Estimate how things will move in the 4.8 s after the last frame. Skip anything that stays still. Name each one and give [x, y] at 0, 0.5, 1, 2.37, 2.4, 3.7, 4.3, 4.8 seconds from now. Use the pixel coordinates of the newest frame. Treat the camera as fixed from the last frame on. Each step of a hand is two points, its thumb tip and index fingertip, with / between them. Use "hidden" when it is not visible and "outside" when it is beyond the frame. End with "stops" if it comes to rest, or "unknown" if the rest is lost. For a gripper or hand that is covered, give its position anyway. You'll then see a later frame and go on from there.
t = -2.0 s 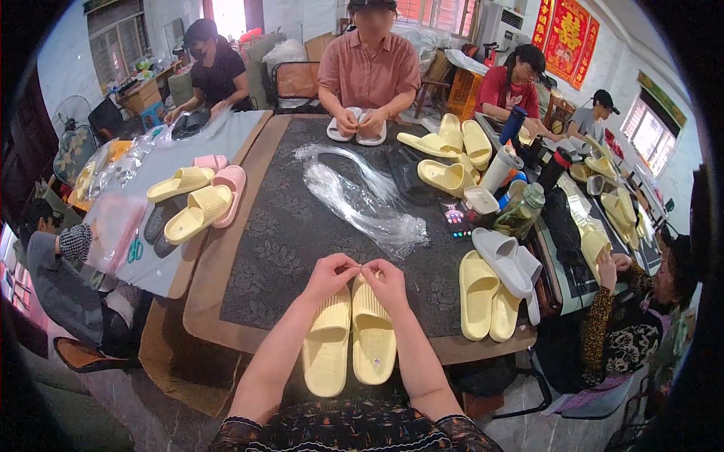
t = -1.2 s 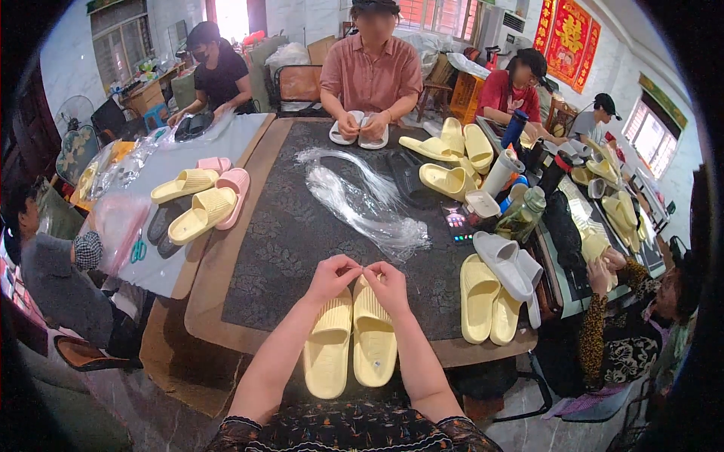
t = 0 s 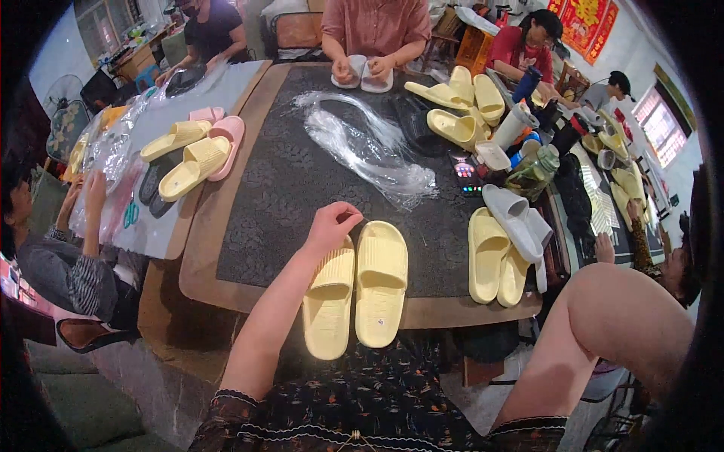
yellow slide slipper: [329, 298] [329, 298] [329, 298] [334, 287] [335, 286] [375, 278] [501, 233] [476, 234]
yellow slide slipper with sticker: [381, 284] [381, 284] [381, 284] [381, 271] [382, 271] [424, 258] [535, 225] [527, 226]
yellow slide slipper: [174, 139] [174, 139] [174, 139] [174, 139] [174, 139] [259, 220] [302, 237] [322, 250]
yellow slide slipper with sticker: [195, 167] [195, 167] [195, 167] [215, 163] [217, 162] [317, 215] [374, 292] [374, 292]
left hand: [360, 218]/[359, 215] [362, 217]/[361, 216] [363, 216]/[361, 214] [207, 189]/[188, 180] [208, 188]/[190, 179] [284, 270]/[282, 246] [313, 278]/[304, 260] [310, 266]/[292, 238]

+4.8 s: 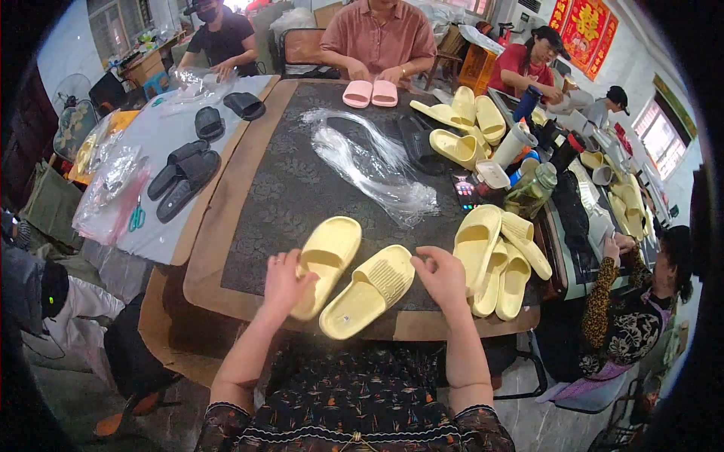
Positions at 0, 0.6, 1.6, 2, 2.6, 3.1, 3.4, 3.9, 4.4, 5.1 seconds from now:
yellow slide slipper: [325, 263] [338, 294] [341, 301] stops
left hand: [312, 279]/[296, 251] [362, 248]/[359, 234] [368, 218]/[367, 218] [372, 219]/[371, 219] [386, 238]/[384, 234] stops
right hand: [416, 260]/[423, 250] [396, 241]/[399, 231] [386, 229]/[389, 223] [390, 241]/[391, 240] [408, 233]/[406, 236] [408, 233]/[405, 236] [397, 237]/[397, 238] [404, 235]/[403, 238] [398, 239]/[397, 241] [398, 239]/[397, 242]

